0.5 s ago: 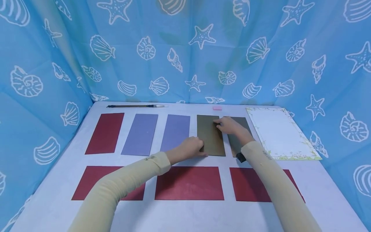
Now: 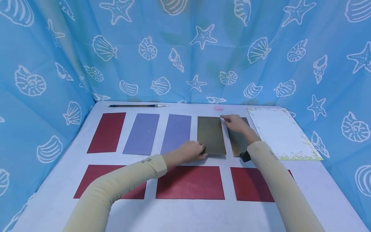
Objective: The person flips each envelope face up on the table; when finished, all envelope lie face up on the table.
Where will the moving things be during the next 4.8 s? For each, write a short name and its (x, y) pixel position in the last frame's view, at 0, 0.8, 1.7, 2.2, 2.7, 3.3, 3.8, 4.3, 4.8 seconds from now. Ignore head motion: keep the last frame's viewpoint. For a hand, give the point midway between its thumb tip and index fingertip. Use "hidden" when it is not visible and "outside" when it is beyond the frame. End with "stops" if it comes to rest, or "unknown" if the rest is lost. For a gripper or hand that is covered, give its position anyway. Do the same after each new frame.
olive-gold envelope: (211, 135) (210, 132) (210, 131) (210, 132) (208, 132) (205, 131) (205, 133) (209, 136) (210, 137)
left hand: (205, 152) (206, 148) (207, 147) (210, 135) (207, 136) (202, 135) (200, 139) (201, 146) (202, 149)
right hand: (223, 119) (221, 112) (218, 106) (218, 106) (217, 105) (215, 123) (212, 129) (215, 129) (216, 130)

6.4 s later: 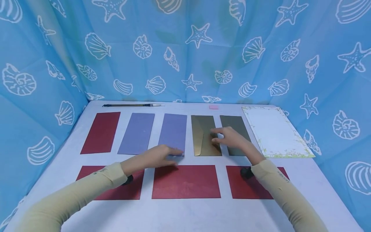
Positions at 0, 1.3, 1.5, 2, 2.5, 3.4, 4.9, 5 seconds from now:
left hand: (184, 157) (167, 148) (167, 148) (167, 148) (167, 149) (163, 151) (165, 142) (166, 141)
right hand: (213, 135) (183, 128) (184, 129) (185, 128) (187, 126) (186, 115) (181, 105) (180, 104)

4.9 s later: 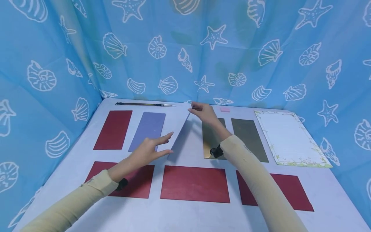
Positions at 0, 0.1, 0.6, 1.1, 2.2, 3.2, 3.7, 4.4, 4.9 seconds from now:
left hand: (176, 143) (177, 142) (171, 136) (171, 136) (171, 147) (176, 156) (176, 157) (147, 153) (142, 148)
right hand: (193, 106) (191, 105) (189, 110) (187, 123) (190, 132) (191, 141) (191, 141) (182, 136) (162, 135)

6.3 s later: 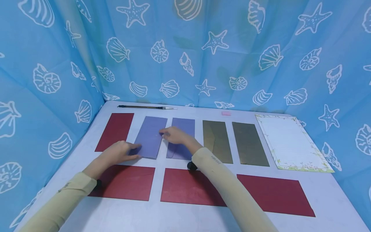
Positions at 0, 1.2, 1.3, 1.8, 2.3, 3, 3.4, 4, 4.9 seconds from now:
left hand: (145, 151) (146, 149) (147, 149) (144, 148) (145, 144) (141, 139) (139, 138) (137, 141) (137, 149)
right hand: (165, 133) (164, 115) (164, 114) (160, 111) (157, 112) (158, 118) (158, 125) (158, 135) (161, 137)

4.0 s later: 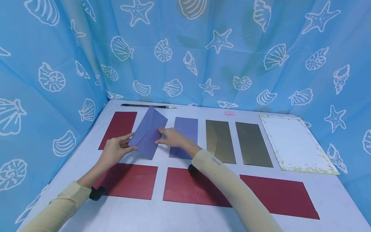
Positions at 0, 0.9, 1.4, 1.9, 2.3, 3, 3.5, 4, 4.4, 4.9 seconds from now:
left hand: (141, 140) (140, 148) (143, 154) (144, 152) (144, 152) (124, 150) (114, 144) (118, 144) (117, 145) (117, 148)
right hand: (161, 134) (164, 136) (164, 145) (164, 144) (165, 144) (163, 141) (146, 136) (133, 139) stops

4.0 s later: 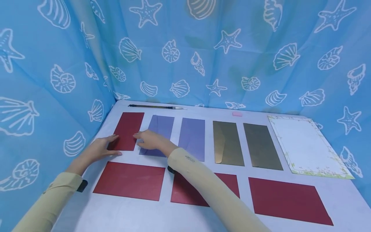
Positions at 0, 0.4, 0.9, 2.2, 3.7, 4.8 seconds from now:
dark red envelope: (126, 131) (126, 133) (126, 134) (122, 130) (118, 130) (122, 137)
left hand: (126, 144) (125, 145) (124, 149) (117, 147) (109, 138) (110, 149)
right hand: (141, 139) (141, 141) (142, 141) (136, 121) (131, 134) (133, 147)

